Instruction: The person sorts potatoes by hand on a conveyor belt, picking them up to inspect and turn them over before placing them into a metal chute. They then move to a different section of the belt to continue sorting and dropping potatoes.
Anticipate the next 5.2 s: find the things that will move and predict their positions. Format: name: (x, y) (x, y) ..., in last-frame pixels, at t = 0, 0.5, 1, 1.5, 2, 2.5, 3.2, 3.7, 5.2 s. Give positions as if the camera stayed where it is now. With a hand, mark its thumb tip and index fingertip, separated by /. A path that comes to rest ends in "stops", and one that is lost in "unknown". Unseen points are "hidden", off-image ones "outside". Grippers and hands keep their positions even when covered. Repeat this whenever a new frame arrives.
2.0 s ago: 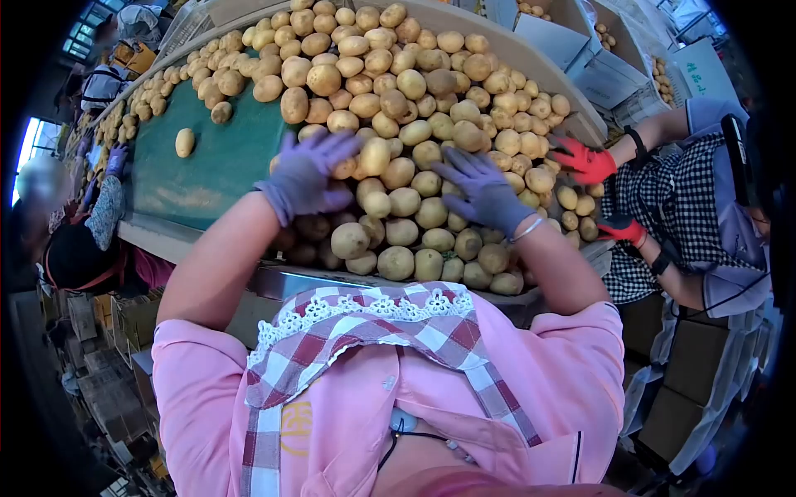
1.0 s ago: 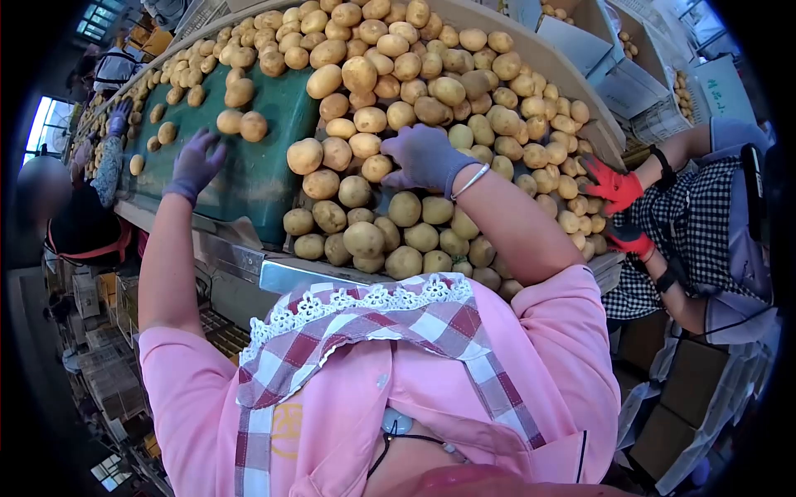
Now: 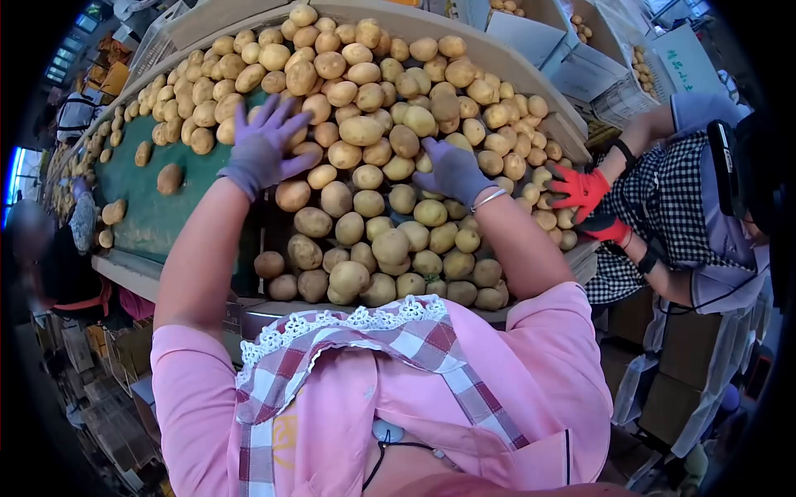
yellow potato: (425, 162) (676, 60) hidden hidden hidden hidden hidden hidden hidden
left hand: (304, 153)/(308, 111) (213, 176)/(199, 142) (280, 175)/(284, 129) (156, 209)/(141, 181) (214, 249)/(201, 215) (219, 242)/(211, 214) (293, 235)/(302, 195) (166, 191)/(163, 183) (297, 257)/(301, 221)
right hand: (414, 178)/(425, 148) (630, 41)/(670, 39) (470, 158)/(480, 143) (489, 0)/outside (317, 180)/(338, 154) (308, 218)/(331, 194) (471, 105)/(482, 72) (484, 196)/(488, 161) (417, 220)/(431, 176)

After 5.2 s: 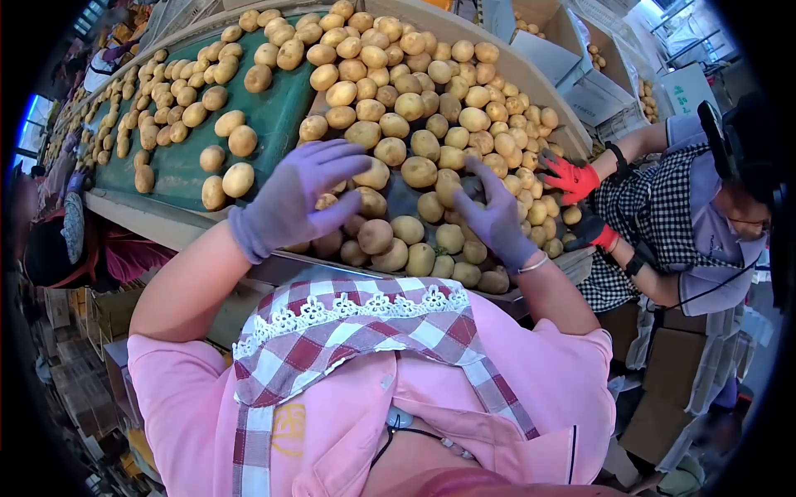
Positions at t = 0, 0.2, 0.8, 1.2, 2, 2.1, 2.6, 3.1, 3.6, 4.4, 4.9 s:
large blemished potato: hidden hidden hidden hidden hidden hidden hidden (403, 196) (371, 192) (310, 142) (290, 146)
oval potato: hidden hidden hidden hidden (531, 74) (574, 13) hidden hidden hidden hidden hidden
left hand: (354, 201)/(365, 168) (329, 221)/(346, 185) (391, 139)/(409, 100) (225, 130)/(231, 94) (280, 191)/(287, 139) (283, 167)/(291, 120) (180, 166)/(178, 139) (325, 219)/(347, 176) (374, 208)/(378, 145) (297, 122)/(318, 108) (282, 125)/(306, 118)
right hand: (454, 196)/(468, 164) (392, 240)/(386, 204) (414, 159)/(414, 127) (495, 198)/(497, 168) (521, 90)/(531, 53) (560, 48)/(572, 28) (396, 198)/(398, 172) (398, 212)/(394, 169) (373, 217)/(367, 164) (462, 188)/(462, 163) (410, 210)/(395, 185)

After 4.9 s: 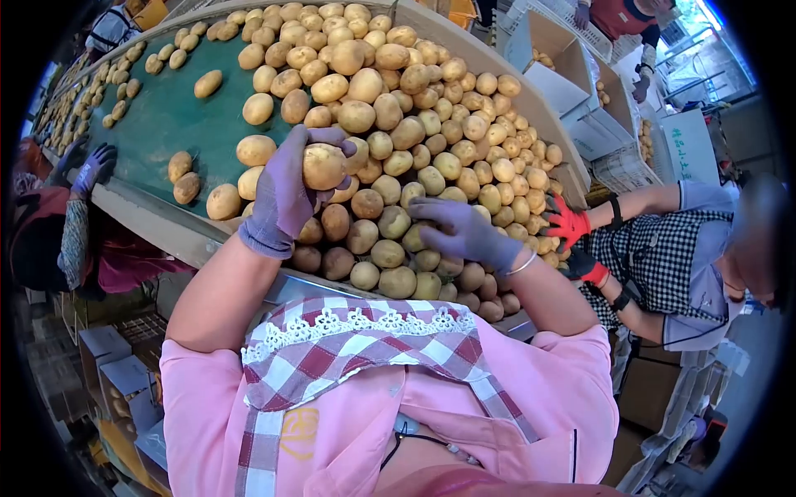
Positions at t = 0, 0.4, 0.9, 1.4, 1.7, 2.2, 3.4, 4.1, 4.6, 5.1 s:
large blemished potato: (323, 165) (348, 169) (368, 226) (373, 219) (361, 192) (351, 168) hidden hidden hidden hidden
yellow potato: hidden hidden hidden (402, 36) (650, 16) hidden hidden hidden hidden hidden
left hand: (321, 144)/(341, 138) (371, 182)/(369, 153) (379, 246)/(384, 216) (401, 228)/(389, 213) (381, 198)/(377, 160) (365, 187)/(341, 103) (395, 203)/(425, 172) (196, 143)/(207, 118) (138, 171)/(127, 159) (387, 305)/(401, 269)
right hand: (423, 239)/(411, 212) (383, 61)/(383, 39) (404, 131)/(398, 101) (390, 44)/(401, 25) (629, 8)/(671, 13) (398, 147)/(394, 111) (452, 117)/(465, 100) (208, 96)/(227, 70) (555, 218)/(582, 199) (538, 298)/(557, 287)

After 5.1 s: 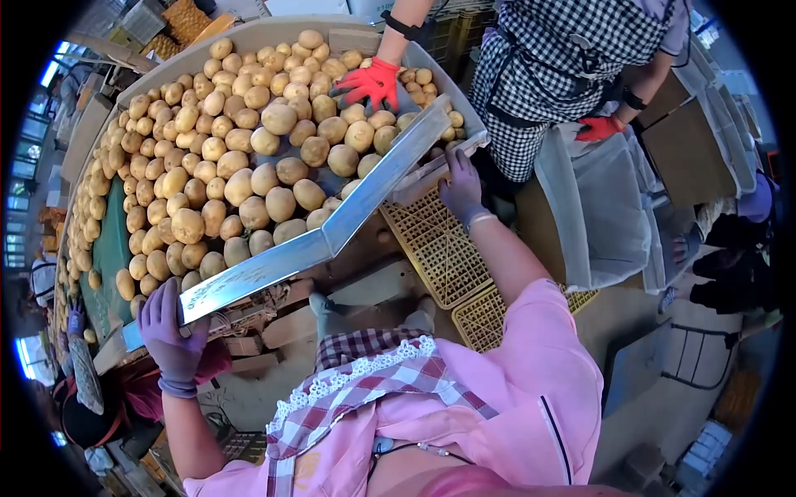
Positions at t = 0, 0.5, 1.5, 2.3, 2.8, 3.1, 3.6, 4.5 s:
plastic-lined cardboard box of potatoes: (435, 155) (428, 148) (495, 307) hidden hidden hidden hidden hidden
left hand: (199, 313)/(170, 279) (371, 278)/(356, 255) (419, 300)/(416, 303) (273, 336)/(277, 333) (157, 376)/(153, 376) (108, 315)/(90, 304) (144, 296)/(135, 277) (116, 310)/(112, 304)
right hand: (444, 178)/(452, 150) (435, 167)/(437, 168) (490, 330)/(492, 328) (198, 58)/(197, 49) (206, 155)/(191, 137) (197, 143)/(197, 127) (139, 181)/(151, 158) (87, 265)/(81, 253)

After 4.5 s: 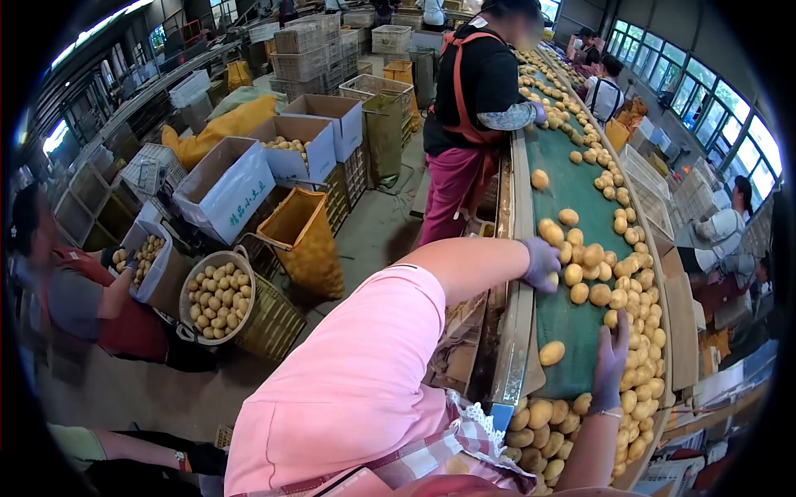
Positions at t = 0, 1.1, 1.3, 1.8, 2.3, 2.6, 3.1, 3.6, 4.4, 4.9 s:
oval potato: hidden hidden hidden hidden hidden hidden hidden hidden (626, 436) outside
left hand: (544, 294)/(552, 276) (550, 314)/(569, 282) (520, 258)/(524, 223) (438, 254)/(441, 222) (549, 446)/(569, 449) (594, 340)/(614, 339) (604, 446)/(627, 448) (584, 308)/(603, 304) (567, 378)/(581, 371) (576, 238)/(581, 234)
right hand: (605, 331)/(620, 311) (635, 323)/(644, 318) (581, 285)/(598, 270) (593, 486)/(602, 487) outside outside (634, 417)/(647, 411) outside (618, 433)/(631, 426) outside

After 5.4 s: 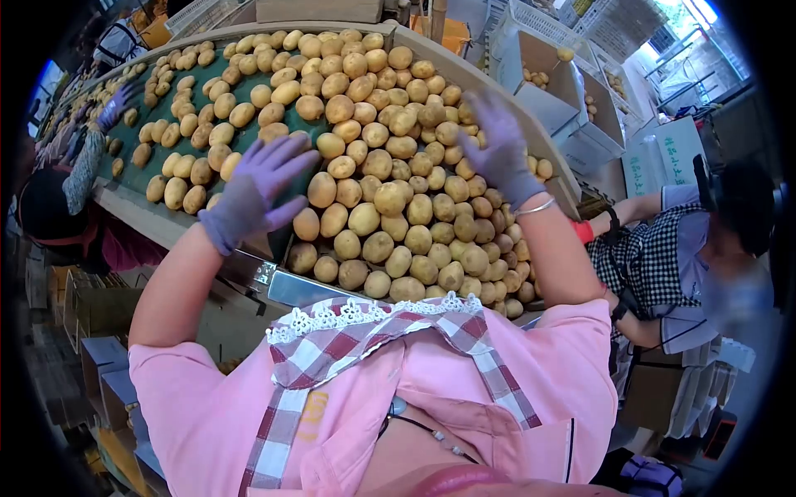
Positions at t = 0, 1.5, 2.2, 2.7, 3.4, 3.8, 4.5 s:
left hand: (297, 200)/(314, 154) (167, 163)/(164, 149) (195, 166)/(191, 154) (374, 133)/(387, 103) (154, 186)/(141, 170) (266, 183)/(267, 137) (299, 191)/(310, 155)
right hand: (460, 133)/(469, 96) (451, 251)/(445, 221) (494, 239)/(495, 210) (397, 138)/(406, 106) (473, 261)/(478, 257) (403, 161)/(412, 131) (474, 195)/(469, 174)

